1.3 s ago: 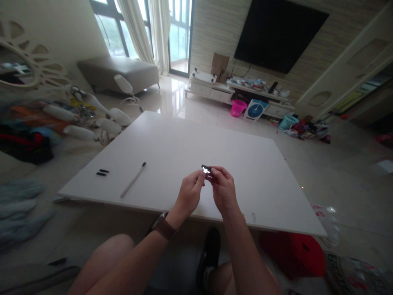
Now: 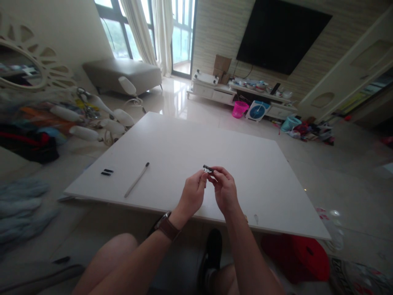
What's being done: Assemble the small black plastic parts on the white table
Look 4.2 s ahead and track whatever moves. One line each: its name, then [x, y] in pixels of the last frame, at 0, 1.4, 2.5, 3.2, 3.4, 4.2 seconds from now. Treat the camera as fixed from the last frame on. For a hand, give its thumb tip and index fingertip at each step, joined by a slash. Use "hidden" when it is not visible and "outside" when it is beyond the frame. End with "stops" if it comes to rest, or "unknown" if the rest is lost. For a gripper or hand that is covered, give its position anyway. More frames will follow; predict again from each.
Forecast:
left hand: [208, 172]/[207, 185] [207, 173]/[209, 180] [209, 172]/[209, 181] [213, 174]/[211, 186] [214, 175]/[211, 187] [215, 177]/[213, 188]

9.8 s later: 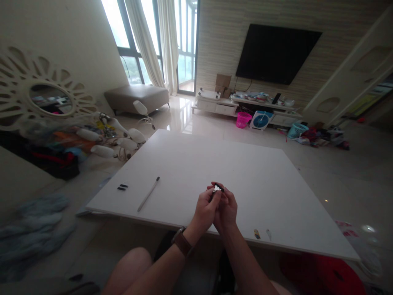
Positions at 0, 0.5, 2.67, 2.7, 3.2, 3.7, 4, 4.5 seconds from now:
silver razor handle: [214, 192] [214, 192] [211, 191] [211, 191] [211, 192] [208, 187] [210, 193] [209, 194]
black razor cartridge: [219, 186] [219, 186] [215, 184] [215, 184] [215, 186] [211, 181] [213, 181] [206, 179]
left hand: [221, 190]/[219, 202] [221, 190]/[220, 203] [219, 187]/[219, 196] [219, 186]/[219, 196] [218, 189]/[220, 198] [213, 184]/[216, 192] [211, 184]/[219, 191] [215, 183]/[217, 186]

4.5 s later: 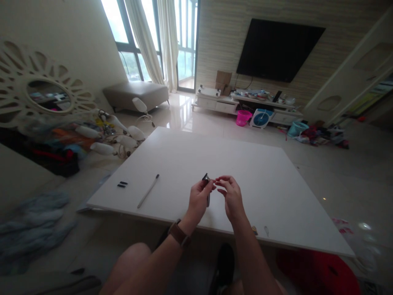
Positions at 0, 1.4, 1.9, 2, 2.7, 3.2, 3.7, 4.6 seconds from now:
silver razor handle: [208, 192] [226, 184] stops
black razor cartridge: [205, 177] [236, 173] [239, 178] [238, 178] [239, 180] [238, 180] [241, 184] [238, 184]
left hand: [214, 181]/[216, 183] [182, 168]/[203, 158] [188, 166]/[209, 159] [188, 166]/[210, 159] [190, 168]/[215, 162] [190, 169]/[214, 163] [185, 167]/[209, 160] [183, 168]/[211, 162]
right hand: [221, 180]/[221, 180] [222, 180]/[224, 179] [213, 188]/[222, 182] [213, 191]/[222, 182] [215, 196]/[223, 184] [214, 197]/[222, 185] [210, 192]/[223, 181] [207, 195]/[223, 184]

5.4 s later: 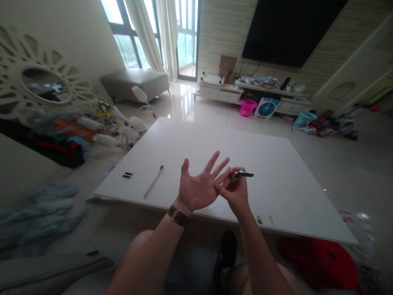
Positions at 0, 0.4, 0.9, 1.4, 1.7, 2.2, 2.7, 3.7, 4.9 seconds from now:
silver razor handle: [235, 176] [237, 174] [223, 176] [212, 176] [211, 173] [220, 174] [218, 179] [213, 177] [202, 176]
black razor cartridge: [247, 175] [251, 170] [227, 161] [218, 158] [219, 163] [226, 167] [224, 171] [222, 171] [222, 167]
left hand: [191, 156]/[219, 151] [194, 156]/[221, 151] [211, 173]/[215, 169] [217, 165]/[216, 168] [220, 172]/[214, 173] [227, 176]/[224, 176] [224, 175]/[223, 180] [218, 175]/[217, 180] [208, 163]/[207, 165]
right hand: [215, 185]/[230, 174] [217, 183]/[232, 173] [215, 176]/[218, 173] [214, 175]/[212, 174] [229, 170]/[224, 170] [229, 167]/[226, 169] [225, 171]/[224, 173] [223, 171]/[224, 173] [221, 169]/[220, 169]

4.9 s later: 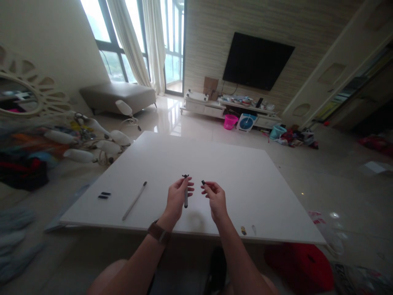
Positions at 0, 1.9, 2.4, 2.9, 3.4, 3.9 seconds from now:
silver razor handle: [186, 192] [211, 203] [202, 193] [174, 196] [203, 200] [203, 201]
black razor cartridge: [203, 183] [282, 214] [271, 218] [246, 229] stops
left hand: [191, 179]/[192, 180] [216, 204]/[216, 206] [203, 192]/[207, 192] [177, 184]/[179, 183] [168, 186]/[169, 182] [168, 184]/[167, 180]
right hand: [204, 184]/[204, 183] [286, 219]/[286, 217] [248, 194]/[249, 193] [169, 198]/[174, 198] [203, 201]/[203, 203] [204, 202]/[204, 202]

